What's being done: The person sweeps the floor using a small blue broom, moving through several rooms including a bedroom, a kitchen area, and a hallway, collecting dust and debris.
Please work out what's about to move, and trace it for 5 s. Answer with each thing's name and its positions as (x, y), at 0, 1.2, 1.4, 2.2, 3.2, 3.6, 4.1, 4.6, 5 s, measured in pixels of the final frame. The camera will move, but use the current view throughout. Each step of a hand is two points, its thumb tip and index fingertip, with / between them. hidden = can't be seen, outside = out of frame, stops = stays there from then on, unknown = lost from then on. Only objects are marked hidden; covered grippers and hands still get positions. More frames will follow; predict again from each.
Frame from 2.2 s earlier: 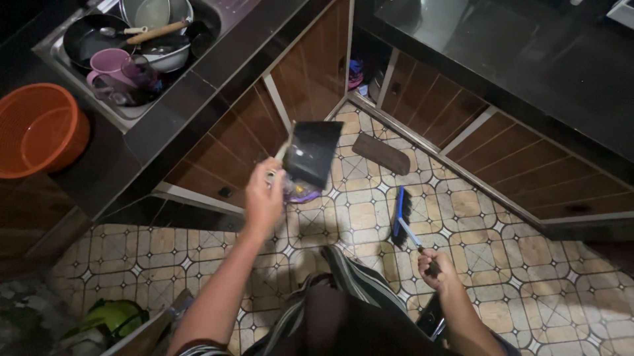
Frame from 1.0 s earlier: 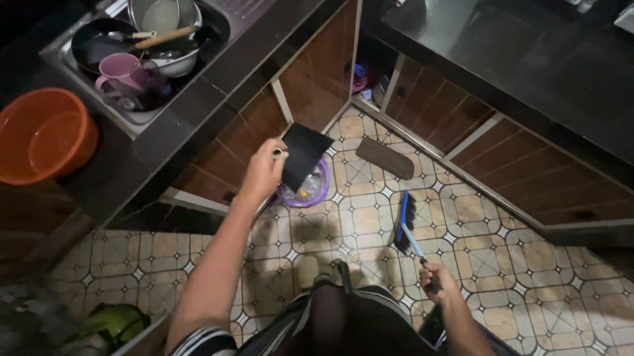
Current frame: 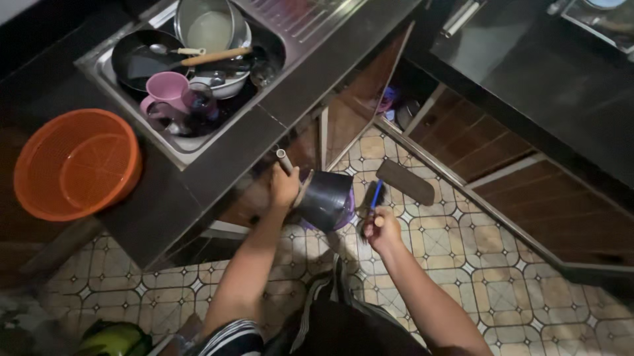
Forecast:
small blue broom with black bristles: (375, 199) (401, 243) (416, 250) (534, 336) (553, 256) outside (628, 315) outside outside
left hand: (297, 168)/(282, 164) (364, 231)/(359, 222) (379, 245)/(378, 238) (503, 293)/(501, 282) (538, 237)/(535, 232) (581, 255)/(578, 250) outside outside outside
right hand: (379, 209)/(379, 214) (428, 248)/(426, 253) (450, 264)/(446, 266) outside (577, 324)/(572, 325) (584, 332)/(579, 331) outside outside outside

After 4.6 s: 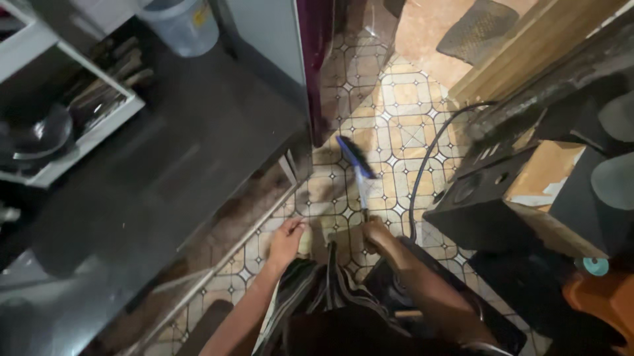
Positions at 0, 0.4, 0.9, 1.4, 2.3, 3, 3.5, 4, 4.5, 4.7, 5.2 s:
small blue broom with black bristles: (359, 166) (337, 149) (362, 123) (361, 153) (425, 94) (452, 54) outside outside outside outside outside
left hand: (302, 225)/(303, 218) (304, 162)/(303, 156) (300, 134)/(299, 130) (314, 125)/(313, 123) (401, 84)/(398, 81) (414, 25)/(412, 28) (423, 10)/(421, 14) outside outside outside outside
right hand: (364, 226)/(367, 222) (384, 179)/(386, 182) (376, 166)/(379, 168) (389, 133)/(390, 134) (436, 91)/(441, 92) (444, 70)/(448, 70) (488, 29)/(492, 33) (478, 15)/(485, 15) (491, 8)/(497, 8) outside outside

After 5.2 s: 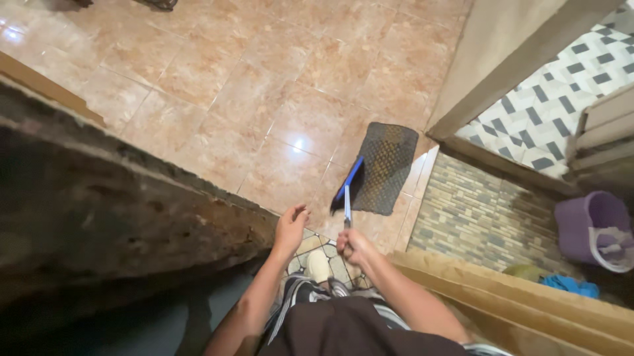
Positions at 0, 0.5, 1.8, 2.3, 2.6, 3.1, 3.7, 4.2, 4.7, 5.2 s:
small blue broom with black bristles: (348, 186) (375, 140) (423, 60) (392, 2) (455, 5) outside outside outside outside outside
left hand: (304, 211)/(306, 205) (315, 187)/(316, 182) (367, 79)/(365, 80) (365, 8)/(364, 11) outside outside outside outside outside outside
right hand: (340, 229)/(345, 232) (392, 203)/(395, 206) (404, 97)/(406, 96) (423, 54)/(421, 53) (432, 46)/(431, 47) (412, 1)/outside outside outside outside outside

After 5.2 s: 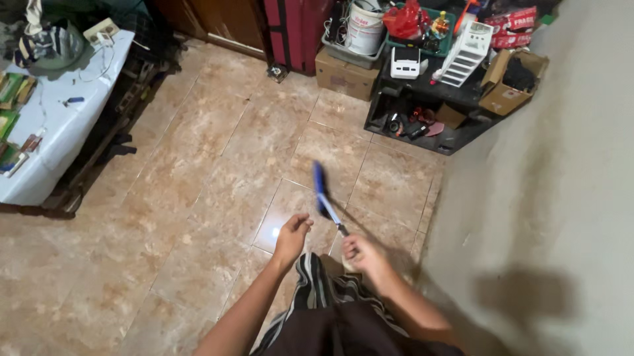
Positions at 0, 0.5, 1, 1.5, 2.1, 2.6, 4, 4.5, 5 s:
small blue broom with black bristles: (321, 195) (402, 176) (367, 171) (315, 138) (254, 161) (210, 127) (222, 38) (132, 139) (140, 64)
left hand: (308, 222)/(309, 216) (322, 200)/(322, 196) (305, 207)/(303, 202) (292, 186)/(292, 182) (208, 191)/(208, 187) (191, 168)/(192, 164) (174, 122)/(175, 123) (149, 137)/(151, 137) (91, 144)/(95, 144)
right hand: (342, 238)/(347, 241) (435, 217)/(439, 222) (343, 198)/(345, 197) (373, 169)/(374, 168) (253, 192)/(254, 191) (278, 121)/(283, 123) (228, 60)/(231, 58) (183, 109)/(186, 110) (178, 66)/(183, 66)

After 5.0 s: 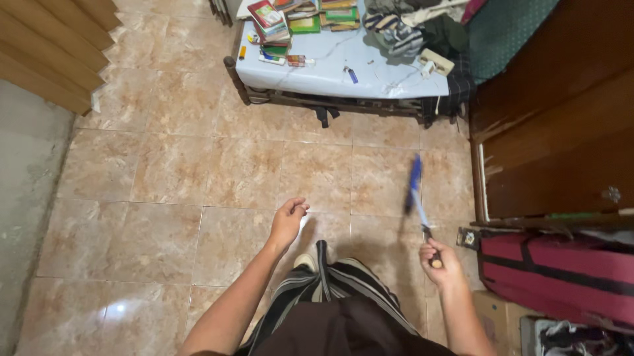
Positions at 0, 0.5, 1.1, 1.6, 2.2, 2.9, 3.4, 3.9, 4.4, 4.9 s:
small blue broom with black bristles: (414, 189) (413, 183) (242, 133) (277, 166) (183, 269) (193, 203) (152, 331) (114, 195) (20, 226) (2, 295)
left hand: (303, 206)/(305, 200) (289, 192)/(289, 187) (280, 198)/(279, 194) (249, 216)/(246, 211) (216, 271)/(213, 264) (189, 285)/(189, 280) (177, 286)/(177, 281) (141, 264)/(141, 262) (102, 257)/(103, 255) outside
right hand: (429, 235)/(432, 243) (369, 191)/(368, 189) (335, 154)/(338, 156) (283, 182)/(287, 180) (260, 229)/(264, 233) (240, 182)/(244, 181) (216, 241)/(215, 241) (166, 147)/(169, 147) (109, 196)/(108, 195) (66, 219)/(67, 220)

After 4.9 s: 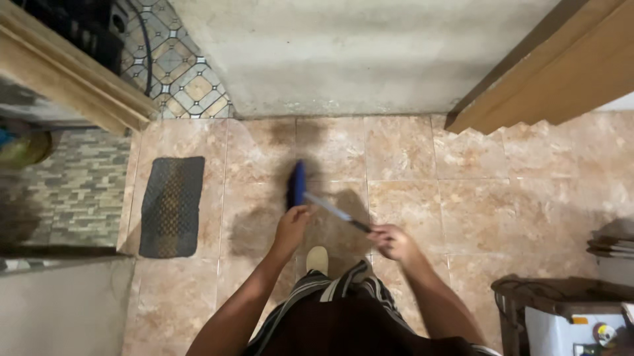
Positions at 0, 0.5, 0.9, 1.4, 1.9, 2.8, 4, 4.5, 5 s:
small blue broom with black bristles: (301, 192) (418, 151) (313, 147) (511, 123) (463, 127) (550, 206) (524, 209) outside outside
left hand: (307, 215)/(309, 209) (317, 189)/(319, 185) (358, 169)/(359, 166) (405, 164)/(405, 162) (464, 153)/(462, 151) (524, 100)/(524, 104) (548, 112)/(547, 116) outside/(626, 130) outside
right hand: (373, 230)/(373, 231) (399, 211)/(398, 214) (375, 189)/(371, 185) (507, 178)/(506, 181) (506, 199)/(509, 202) (510, 233)/(512, 234) (564, 220)/(569, 222) outside outside

